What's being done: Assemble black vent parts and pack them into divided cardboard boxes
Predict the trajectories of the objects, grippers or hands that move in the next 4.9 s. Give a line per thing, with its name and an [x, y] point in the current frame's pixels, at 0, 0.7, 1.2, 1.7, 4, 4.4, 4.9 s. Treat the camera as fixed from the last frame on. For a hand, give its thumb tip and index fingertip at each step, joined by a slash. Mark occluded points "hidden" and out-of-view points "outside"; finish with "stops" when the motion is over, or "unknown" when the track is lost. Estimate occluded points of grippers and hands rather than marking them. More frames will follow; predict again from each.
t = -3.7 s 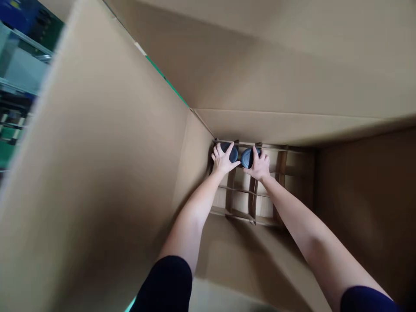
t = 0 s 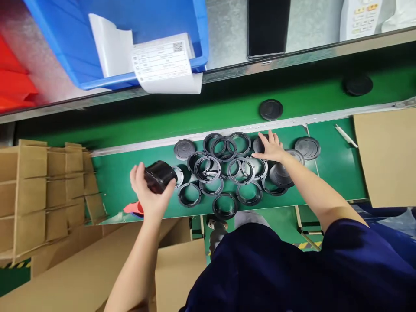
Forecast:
black round vent assembly: [160, 177] [177, 238] [197, 233] [172, 292] [144, 259] stops
black round vent assembly: [261, 145] [275, 137] [281, 138] stops
left hand: [174, 181]/[143, 164] [189, 239]/[161, 229] [206, 235]/[182, 221] [190, 280]/[160, 286] [286, 198]/[282, 181] [292, 193]/[290, 171] [215, 184]/[211, 174]
right hand: [253, 156]/[259, 134] [266, 144]/[278, 122] [272, 169]/[281, 151] unknown

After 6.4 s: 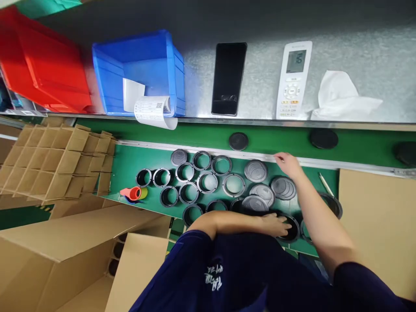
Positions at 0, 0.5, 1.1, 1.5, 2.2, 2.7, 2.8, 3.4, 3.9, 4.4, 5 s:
black louvered vent cover: [239, 140] [231, 145] [239, 191] [240, 212] [242, 206] [323, 198] [324, 201] [312, 190] [319, 192] stops
black louvered vent cover: [323, 139] [323, 139] [323, 139] [323, 139] [323, 139] [323, 139] [323, 139] [323, 139] [276, 145] [258, 209] [257, 231]
left hand: [281, 232]/[282, 235] [228, 163]/[219, 154] [218, 177]/[243, 171] [222, 194]/[245, 188] [230, 187]/[249, 192] [258, 187]/[268, 189] [257, 187]/[266, 192] [244, 184]/[251, 185] [244, 166]/[249, 166] [248, 186]/[263, 188] [244, 194]/[268, 212]
right hand: [277, 158]/[274, 158] [234, 146]/[243, 149] [248, 200]/[256, 195] [251, 210]/[242, 198] [245, 225]/[242, 200] [298, 196]/[327, 189] [303, 197]/[334, 192] [311, 166]/[320, 159] [285, 150]/[287, 159] [277, 199]/[274, 195] [275, 230]/[257, 215]

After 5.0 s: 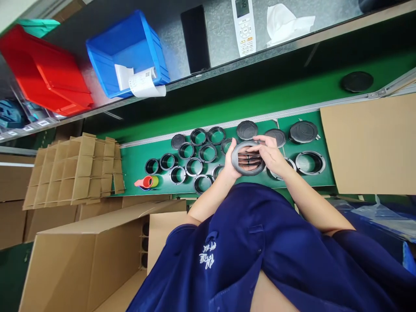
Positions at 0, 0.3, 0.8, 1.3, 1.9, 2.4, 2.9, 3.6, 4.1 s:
black louvered vent cover: [248, 158] [248, 158] [282, 166] [277, 164] stops
black louvered vent cover: [276, 138] [276, 138] [276, 138] [276, 138] [271, 137] [260, 130] [258, 154] [254, 157] [311, 157]
left hand: [233, 139]/[256, 145] [238, 142]/[251, 147] [251, 154]/[261, 162] [244, 162]/[243, 162] [250, 163]/[250, 161] [241, 138]/[247, 136] [243, 142]/[260, 146] [242, 146]/[258, 149] [265, 154]/[269, 158]
right hand: [260, 148]/[248, 150] [252, 166]/[246, 152] [266, 174]/[281, 155] [270, 160]/[278, 149] [270, 138]/[278, 126] [269, 130]/[272, 136] [267, 152]/[258, 149] [248, 173]/[250, 156] [293, 163]/[320, 149]

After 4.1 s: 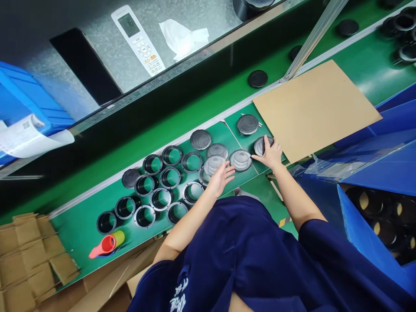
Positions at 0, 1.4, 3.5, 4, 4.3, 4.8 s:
black louvered vent cover: [248, 124] [248, 124] [248, 124] [247, 126] [241, 119] [179, 197]
black louvered vent cover: [240, 160] outside hidden hidden hidden hidden
black plastic vent ring: [247, 129] [247, 129] [247, 129] [245, 130] [243, 126] [185, 200]
black plastic vent ring: [240, 166] outside hidden hidden hidden hidden
left hand: [224, 161]/[230, 161] outside unknown

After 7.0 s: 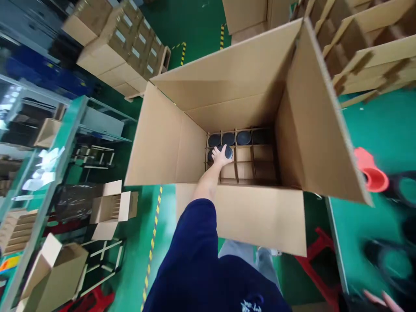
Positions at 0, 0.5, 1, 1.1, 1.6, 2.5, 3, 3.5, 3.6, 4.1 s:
black round vent assembly: hidden hidden [303, 241] [289, 220] [323, 276] outside outside outside outside outside
left hand: [231, 162]/[225, 146] [236, 162]/[231, 152] [239, 156]/[240, 148] [251, 157]/[252, 147] [337, 276]/[351, 261] unknown

